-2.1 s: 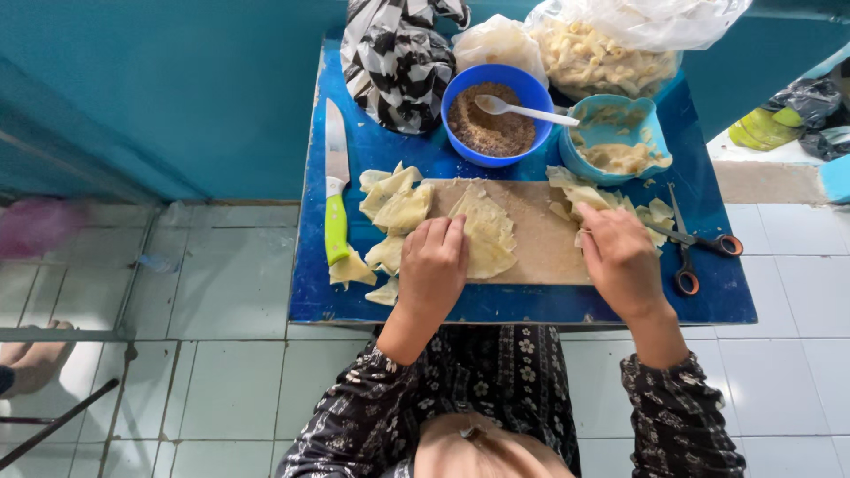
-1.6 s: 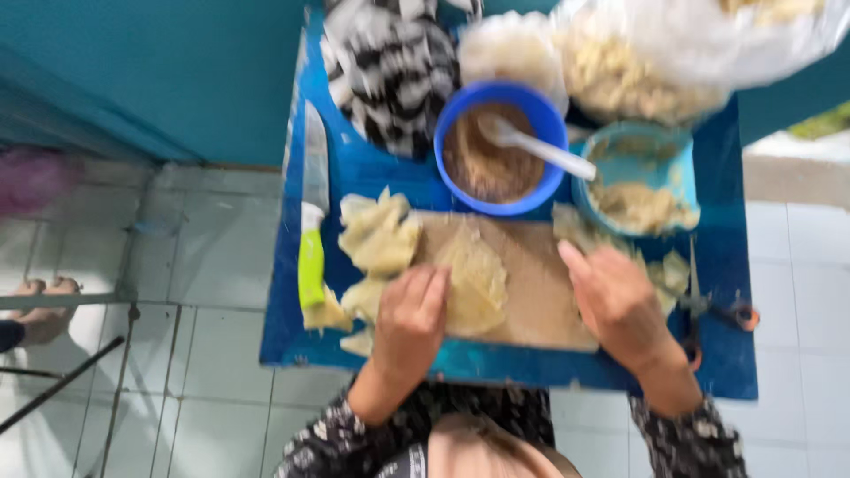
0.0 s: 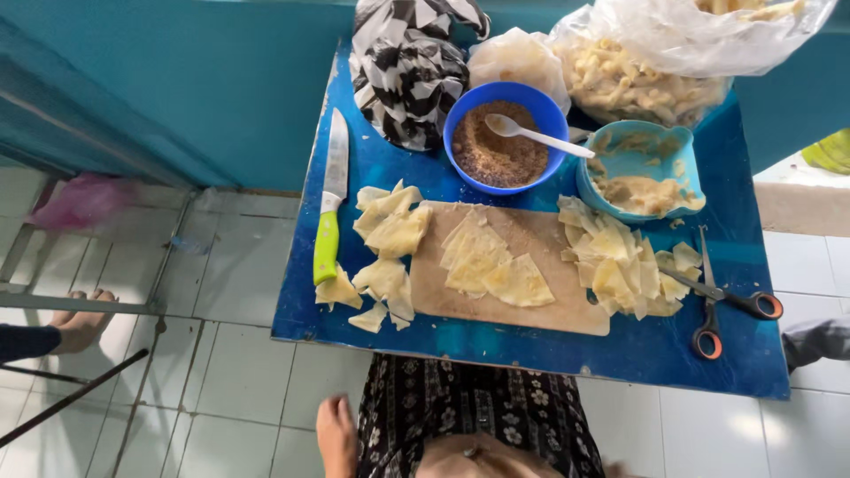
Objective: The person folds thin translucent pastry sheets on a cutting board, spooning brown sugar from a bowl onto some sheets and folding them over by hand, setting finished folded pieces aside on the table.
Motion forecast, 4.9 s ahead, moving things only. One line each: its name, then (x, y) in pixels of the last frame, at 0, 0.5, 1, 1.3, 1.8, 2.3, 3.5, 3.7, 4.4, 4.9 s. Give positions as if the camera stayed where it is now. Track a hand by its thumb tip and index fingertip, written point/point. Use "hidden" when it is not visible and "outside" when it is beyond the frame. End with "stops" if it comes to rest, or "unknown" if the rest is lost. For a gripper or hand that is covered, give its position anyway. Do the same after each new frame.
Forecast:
white plastic spoon: (537, 137) (537, 137) (537, 137) (537, 137) (537, 137) (536, 136) (594, 252) (582, 297) (573, 248) (524, 165)

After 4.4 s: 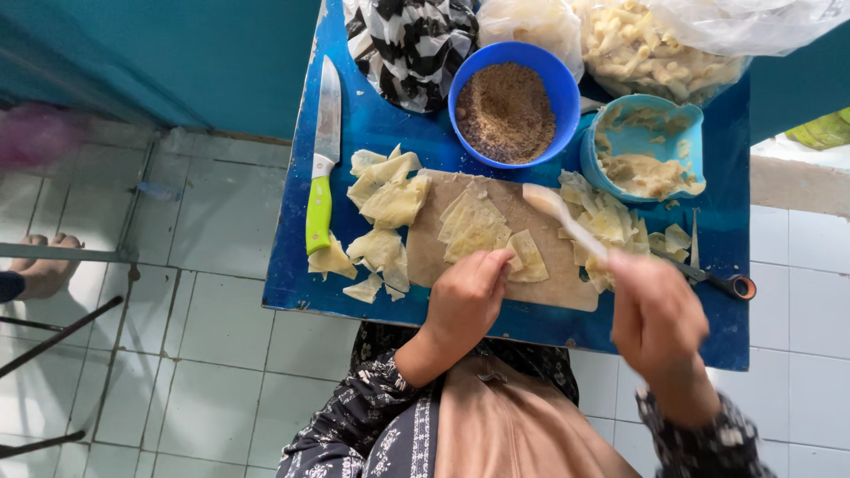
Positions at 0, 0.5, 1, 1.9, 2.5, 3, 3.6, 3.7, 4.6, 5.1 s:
white plastic spoon: (574, 227) (530, 134) stops
thin pale yellow pastry sheet: (525, 258) (524, 256) (522, 255) (524, 259) (528, 266) (528, 261) (530, 278) (531, 278) (527, 255) hidden
left hand: (508, 268)/(509, 255) (511, 274)/(507, 270) (515, 272)/(506, 269) (503, 292)/(514, 273) (509, 290)/(510, 279) (511, 268)/(508, 259) (508, 298)/(512, 286) (509, 295)/(509, 288) (478, 265)/(467, 221) (450, 235)/(446, 212)
right hand: (609, 264)/(612, 251) (546, 265)/(558, 263) (538, 276)/(537, 266) (531, 282)/(536, 276) (534, 293)/(538, 280) (529, 284)/(534, 270) (533, 301)/(539, 285) (530, 300)/(532, 286) (548, 262)/(547, 246) (779, 8)/(775, 1)

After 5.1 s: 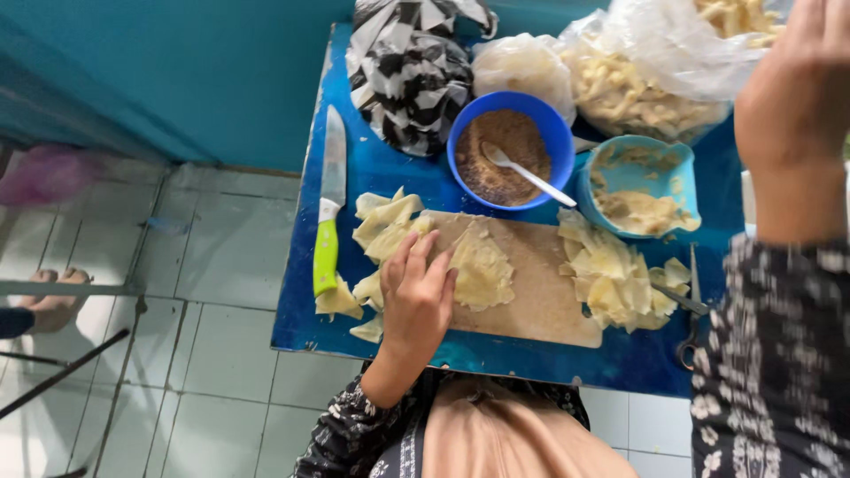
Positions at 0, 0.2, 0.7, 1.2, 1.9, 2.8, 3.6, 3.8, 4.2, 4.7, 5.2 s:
white plastic spoon: (527, 175) (527, 175) (527, 175) (526, 170) (537, 153) (568, 327) (521, 170) (528, 172) stops
thin pale yellow pastry sheet: (483, 276) (483, 276) (524, 311) (531, 307) (531, 307) (523, 307) (531, 306) (533, 306) (529, 303) stops
left hand: (454, 272)/(449, 250) (458, 271)/(455, 262) (459, 274)/(458, 267) (511, 317)/(501, 308) (506, 310)/(503, 306) (499, 307)/(504, 283) (515, 312)/(516, 293) (520, 317)/(517, 310) stops
right hand: (757, 59)/(753, 54) (565, 262)/(556, 255) (564, 341)/(548, 316) (556, 191)/(568, 181) (561, 146)/(554, 144) (610, 356)/(609, 341) (549, 187)/(548, 161) (556, 252)/(564, 240) (550, 309)/(553, 303) (546, 323)/(554, 310) (550, 312)/(552, 297)

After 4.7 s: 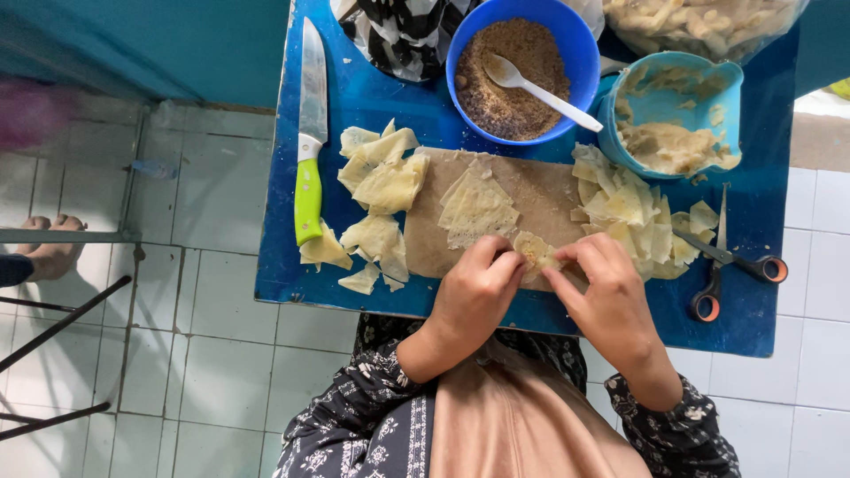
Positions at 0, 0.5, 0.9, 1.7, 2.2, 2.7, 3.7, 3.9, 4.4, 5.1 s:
thin pale yellow pastry sheet: (534, 252) (530, 252) (530, 247) (529, 246) (524, 245) (526, 246) (519, 235) (548, 209) hidden hidden
thin pale yellow pastry sheet: (478, 208) (478, 208) (478, 208) (478, 208) (478, 208) (478, 208) (478, 208) (478, 208) (478, 208) (515, 235)
left hand: (524, 269)/(519, 261) (525, 268)/(519, 261) (518, 273)/(525, 257) (511, 263)/(519, 251) (518, 257)/(511, 253) (515, 254)/(514, 249) (496, 237)/(488, 194) (468, 225)/(454, 185) (450, 217)/(454, 198) (453, 211)/(451, 196)
right hand: (551, 270)/(561, 257) (557, 259)/(560, 243) (545, 272)/(542, 258) (547, 257)/(550, 248) (535, 261)/(533, 250) (533, 262)/(536, 245) (528, 243)/(531, 229) (569, 214)/(571, 202) outside (546, 271)/(533, 246)

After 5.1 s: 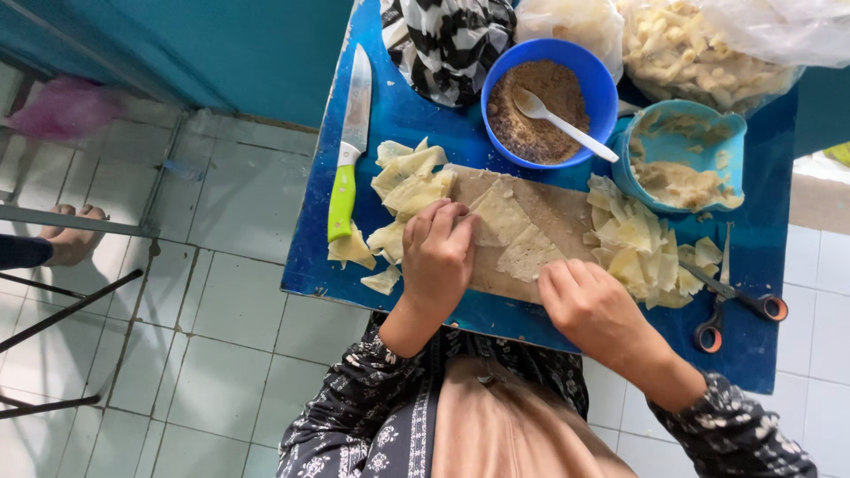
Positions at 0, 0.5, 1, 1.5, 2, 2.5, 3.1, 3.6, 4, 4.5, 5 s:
white plastic spoon: (564, 126) (562, 127) (568, 117) (614, 126) (590, 285) (576, 278) (549, 125) stops
left hand: (473, 229)/(473, 215) (472, 240)/(474, 217) (513, 259)/(505, 255) (508, 265)/(507, 259) (511, 263)/(507, 247) (519, 262)/(515, 246) (524, 278)/(519, 268) (526, 278)/(523, 258) (523, 278)/(531, 259) (516, 289)/(527, 274) (523, 278)/(519, 272)
right hand: (555, 294)/(545, 269) (600, 160)/(622, 139) (603, 120)/(596, 115) (688, 135)/(668, 132) (634, 308)/(631, 294) (614, 316)/(617, 312) (563, 262)/(578, 259) (552, 273)/(556, 258) (561, 294)/(547, 280) (548, 280)/(552, 273) (543, 272)/(550, 268)

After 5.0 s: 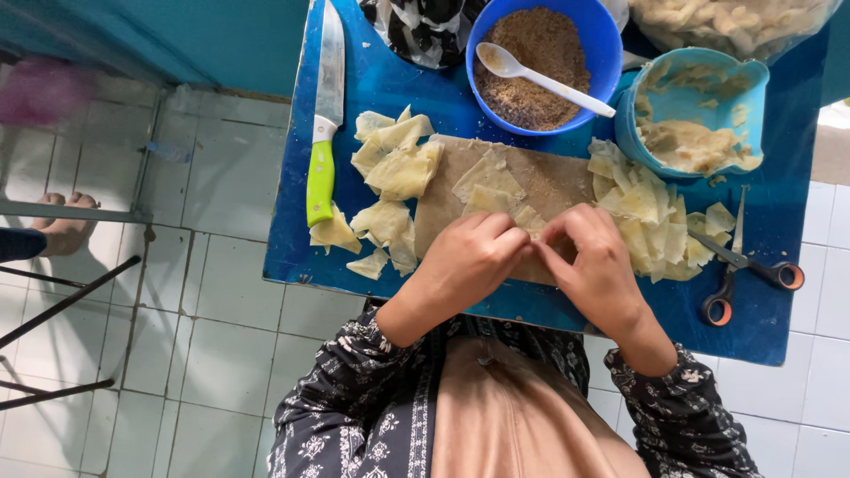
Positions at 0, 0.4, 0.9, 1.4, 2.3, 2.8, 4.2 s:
thin pale yellow pastry sheet: (530, 227) (534, 227) (530, 223) (532, 249) (535, 246) (530, 246) (581, 200)
left hand: (520, 252)/(515, 246) (515, 245)/(516, 239) (524, 235)/(516, 232) (521, 275)/(532, 257) (510, 266)/(523, 241) (512, 263)/(524, 237) (470, 226)/(470, 202)
right hand: (541, 245)/(549, 241) (540, 254)/(538, 242) (542, 244)/(539, 229) (547, 273)/(545, 257) (546, 260)/(543, 237) (545, 259)/(541, 245) (584, 209)/(586, 199)

